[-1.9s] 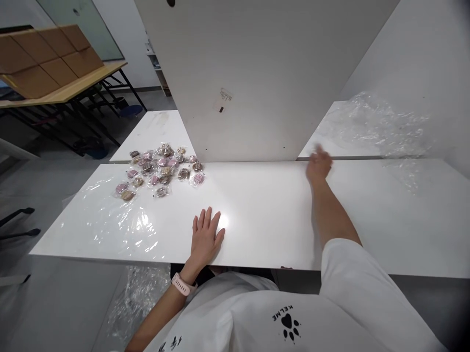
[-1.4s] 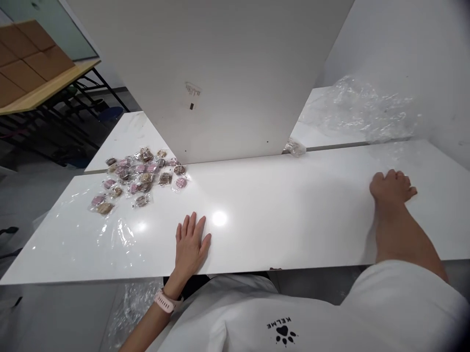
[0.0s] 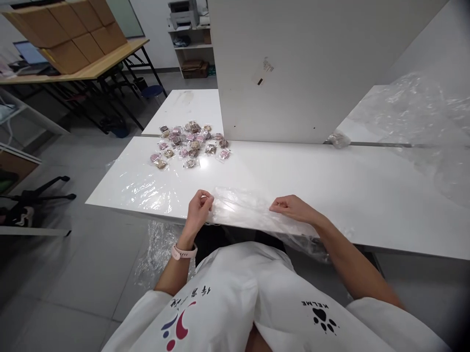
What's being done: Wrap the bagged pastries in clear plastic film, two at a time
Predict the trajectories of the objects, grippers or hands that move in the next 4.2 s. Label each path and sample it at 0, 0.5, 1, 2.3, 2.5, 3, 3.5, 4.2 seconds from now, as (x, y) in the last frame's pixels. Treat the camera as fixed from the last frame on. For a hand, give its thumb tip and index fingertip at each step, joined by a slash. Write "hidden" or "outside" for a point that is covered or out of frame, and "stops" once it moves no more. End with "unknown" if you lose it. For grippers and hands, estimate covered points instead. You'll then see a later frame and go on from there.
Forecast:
clear plastic film sheet: (253, 211) (288, 192) (280, 188) (289, 184) (289, 184) (284, 184) (284, 182) (280, 180)
pink and brown bagged pastry pair: (217, 152) (217, 152) (217, 152) (232, 153) (281, 200) (276, 199) (278, 205) (269, 201)
left hand: (214, 197)/(210, 199) (200, 173)/(198, 170) (229, 166)/(231, 165) (236, 162)/(235, 151) (280, 203)/(284, 193) (249, 237)/(258, 210) (282, 214)/(289, 195) (266, 227)/(265, 212)
right hand: (270, 204)/(277, 213) (387, 148)/(384, 149) (330, 147)/(334, 149) (276, 175)/(271, 165) (295, 165)/(288, 158) (279, 238)/(275, 226) (280, 218)/(277, 215) (284, 210)/(280, 211)

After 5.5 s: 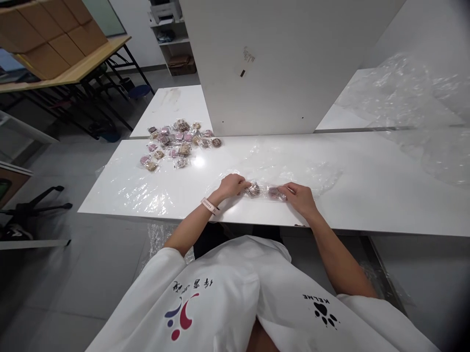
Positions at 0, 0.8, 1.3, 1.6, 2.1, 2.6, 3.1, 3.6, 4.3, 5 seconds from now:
clear plastic film sheet: (278, 174) (276, 177) (272, 182) (271, 180) (274, 183) (279, 181) (286, 185) (259, 173) (268, 176) (256, 163)
pink and brown bagged pastry pair: (264, 192) (263, 190) (265, 190) (265, 183) (257, 179) (259, 180) (267, 181) (260, 178) (268, 176) (256, 163)
left hand: (252, 183)/(242, 193) (253, 192)/(255, 185) (250, 189)/(253, 183) (248, 181)/(248, 181) (241, 179)/(241, 180) (253, 175)/(253, 167) (263, 187)/(268, 181) (261, 187)/(264, 185) (262, 168)/(261, 164) (247, 151)/(249, 156)
right hand: (278, 187)/(279, 193) (279, 199)/(273, 189) (280, 193)/(278, 185) (285, 186)/(280, 186) (263, 190)/(258, 178) (264, 190)/(257, 177) (299, 209)/(300, 200) (263, 184)/(258, 180) (273, 170)/(273, 168) (260, 164)/(260, 159)

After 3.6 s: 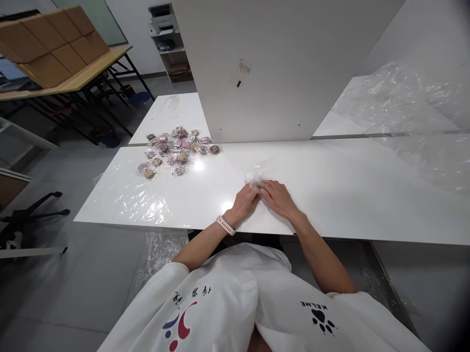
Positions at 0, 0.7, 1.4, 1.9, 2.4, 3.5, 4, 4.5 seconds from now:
clear plastic film sheet: (257, 181) (267, 183) (254, 170) (380, 123) (333, 141) stops
pink and brown bagged pastry pair: (258, 186) (267, 183) (254, 170) (380, 123) (333, 141) stops
clear plastic film sheet: (430, 163) (430, 163) (430, 163) (430, 163) (430, 163) (329, 197) (260, 209) (262, 207)
left hand: (259, 194)/(262, 192) (260, 176)/(259, 171) (245, 159)/(247, 163) (246, 157)/(246, 164) (246, 158)/(247, 164) (266, 217)/(273, 206) (213, 204)/(214, 196) (196, 216)/(199, 210)
right hand: (262, 192)/(256, 188) (271, 177)/(271, 176) (258, 171)/(258, 166) (375, 135)/(391, 124) (387, 146)/(411, 134) (267, 222)/(257, 213) (295, 190)/(296, 191) (332, 246)/(330, 255)

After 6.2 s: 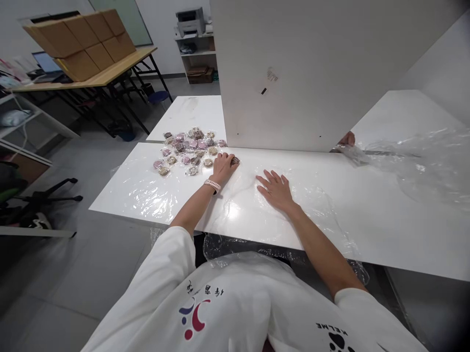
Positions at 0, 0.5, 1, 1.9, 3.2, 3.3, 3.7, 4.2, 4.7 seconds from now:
clear plastic film sheet: (283, 215) (283, 215) (283, 215) (288, 210) (293, 203) (287, 201) (285, 202) (286, 203) (284, 192)
brown bagged pastry pair: (232, 160) (266, 201) (274, 225) (272, 224) (271, 222) (271, 221) (283, 224) (281, 221) (276, 205)
left hand: (237, 164)/(235, 159) (272, 201)/(276, 192) (254, 264)/(263, 232) (224, 241)/(230, 235) (195, 215)/(194, 207) (247, 233)/(259, 230) (280, 244)/(285, 224) (281, 226)/(283, 220) (267, 208)/(267, 200)
right hand: (260, 187)/(257, 178) (268, 173)/(262, 168) (277, 198)/(271, 184) (275, 245)/(276, 221) (276, 220)/(275, 228) (275, 219)/(276, 227) (296, 242)/(291, 223) (434, 247)/(431, 229) (291, 206)/(285, 202)

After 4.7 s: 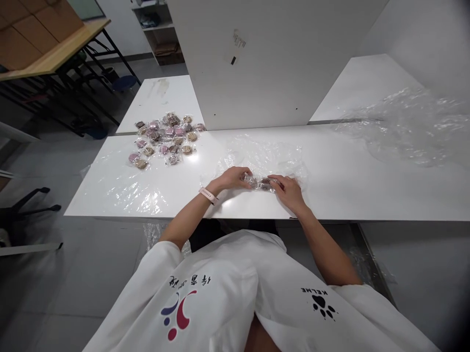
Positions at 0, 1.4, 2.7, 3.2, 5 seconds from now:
clear plastic film sheet: (261, 166) (260, 171) (277, 175) (259, 173) hidden
left hand: (250, 186)/(250, 179) (251, 176)/(249, 177) (262, 176)/(266, 170) (258, 184)/(261, 175) (233, 160)/(237, 158)
right hand: (272, 181)/(267, 178) (273, 179)/(269, 181) (293, 192)/(295, 188) (259, 184)/(253, 173) (348, 83)/(346, 83)

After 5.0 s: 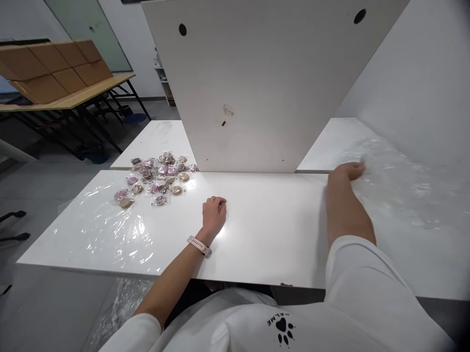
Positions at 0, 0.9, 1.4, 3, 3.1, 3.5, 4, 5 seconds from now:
clear plastic film sheet: (400, 186) (419, 192) (312, 247) (313, 256) (311, 263) (280, 267) stops
bagged pastry pair: hidden hidden (158, 203) (158, 203) (158, 203) (158, 203) (171, 207) (212, 219)
left hand: (222, 205)/(226, 203) (222, 204)/(227, 204) (240, 218)/(238, 220) (224, 255)/(219, 227) (206, 247)/(202, 224) (218, 243)/(216, 223) (179, 202)/(168, 184) (216, 218)/(220, 209)
right hand: (326, 144)/(325, 143) (352, 183)/(361, 175) (242, 282)/(245, 256) (285, 245)/(290, 221) unknown

